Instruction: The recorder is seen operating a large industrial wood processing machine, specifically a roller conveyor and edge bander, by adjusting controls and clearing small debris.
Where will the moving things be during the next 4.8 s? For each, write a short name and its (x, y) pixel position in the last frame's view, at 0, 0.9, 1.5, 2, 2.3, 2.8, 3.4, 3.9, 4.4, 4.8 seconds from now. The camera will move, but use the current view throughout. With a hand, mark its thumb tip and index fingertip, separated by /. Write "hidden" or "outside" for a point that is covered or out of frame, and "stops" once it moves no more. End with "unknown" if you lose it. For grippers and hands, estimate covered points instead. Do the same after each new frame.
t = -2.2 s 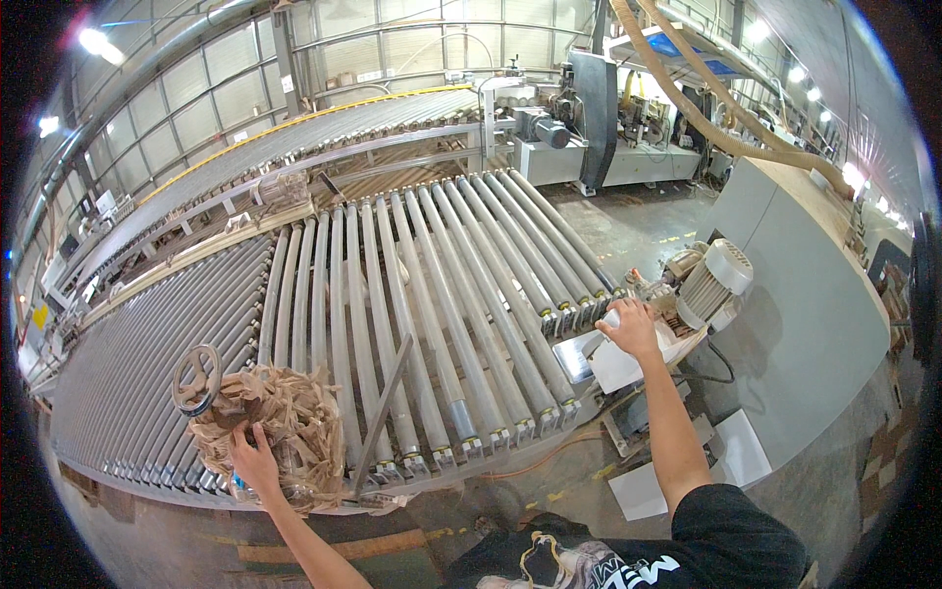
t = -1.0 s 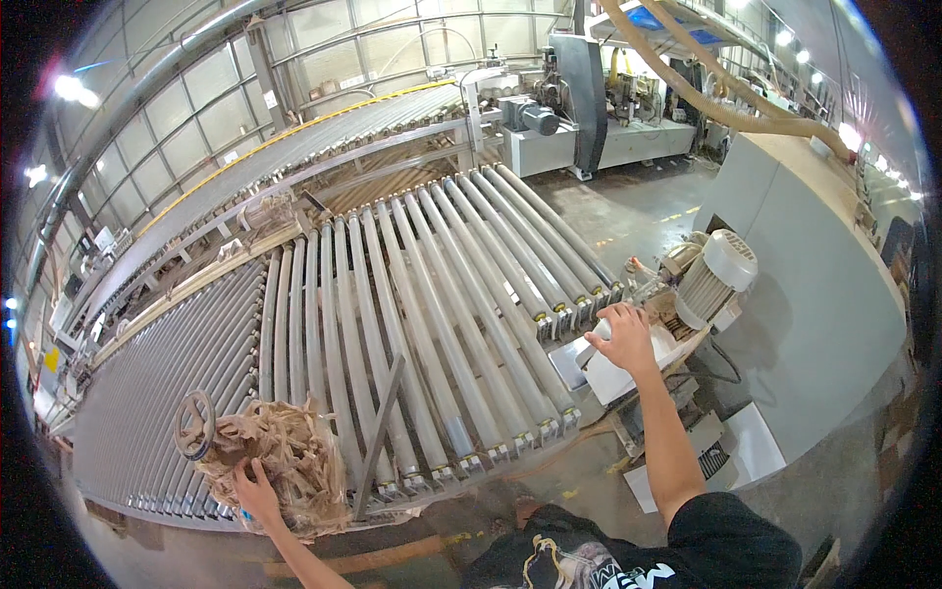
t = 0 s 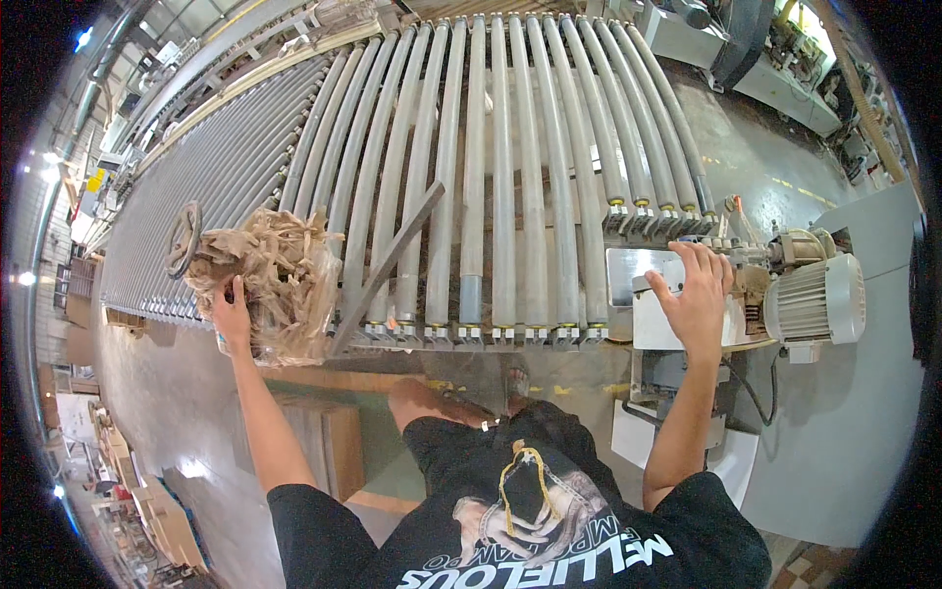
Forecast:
left hand: (236, 278)/(230, 277) (240, 278)/(232, 278) (242, 278)/(235, 279) (240, 278)/(233, 280) (241, 277)/(235, 278) (243, 276)/(235, 277) (242, 276)/(235, 277) (243, 275)/(235, 277) (243, 274)/(236, 276) (230, 276)/(211, 276)
right hand: (654, 276)/(676, 247) (656, 274)/(679, 249) (654, 270)/(678, 248) (668, 288)/(693, 260) (662, 288)/(692, 254) stops

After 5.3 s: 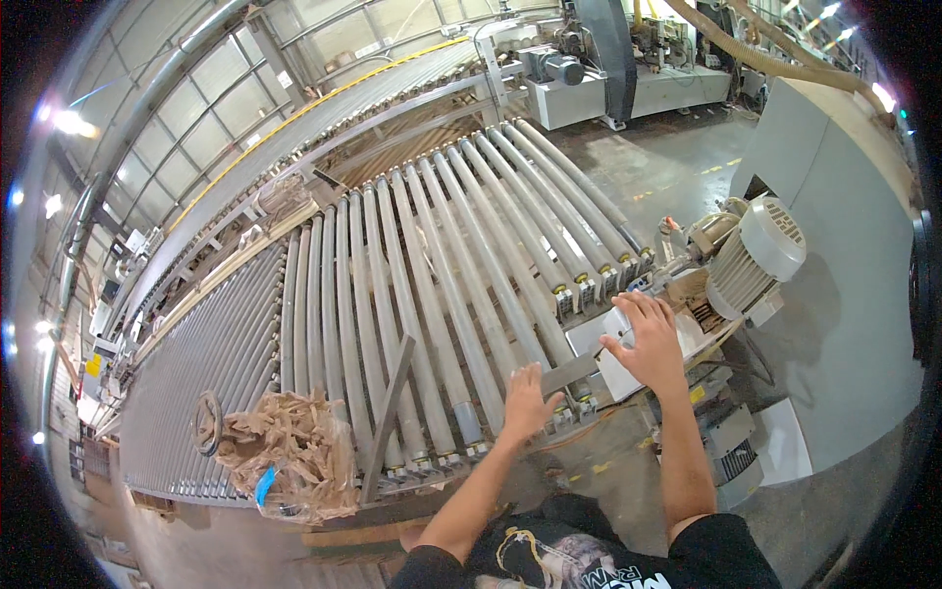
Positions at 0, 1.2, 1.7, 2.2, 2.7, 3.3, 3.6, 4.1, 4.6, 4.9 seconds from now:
long grey-brown wooden strip: (568, 374) (444, 404) (423, 395) (406, 396) (402, 398) (397, 408) stops
long grey-brown wooden strip: hidden hidden hidden hidden hidden (537, 364) (537, 364) (537, 364) (554, 378) (547, 384)
left hand: (554, 394)/(533, 364) (423, 480)/(411, 479) (401, 468)/(388, 469) (390, 468)/(380, 470) (381, 473)/(373, 474) (379, 479)/(360, 480) (380, 475)/(360, 472) (452, 427)/(428, 416) (565, 397)/(554, 371) (518, 445)/(505, 427)

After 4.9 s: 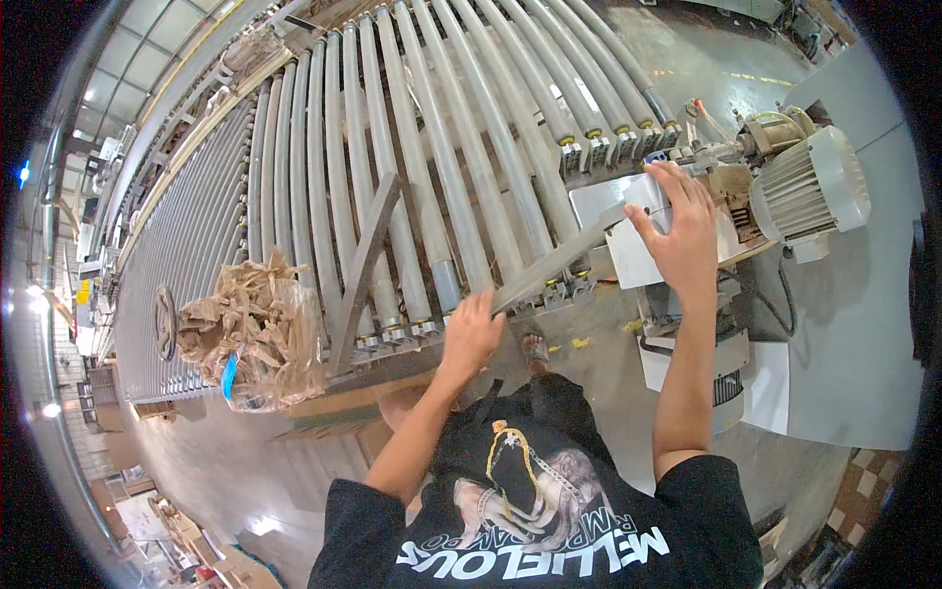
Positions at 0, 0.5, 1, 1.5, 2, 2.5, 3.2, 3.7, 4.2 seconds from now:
long grey-brown wooden strip: (551, 265) (447, 302) (368, 270) (369, 265) hidden hidden hidden hidden hidden
left hand: (501, 317)/(487, 295) (412, 379)/(395, 382) (362, 348)/(349, 359) (360, 336)/(346, 341) (367, 321)/(336, 319) stops

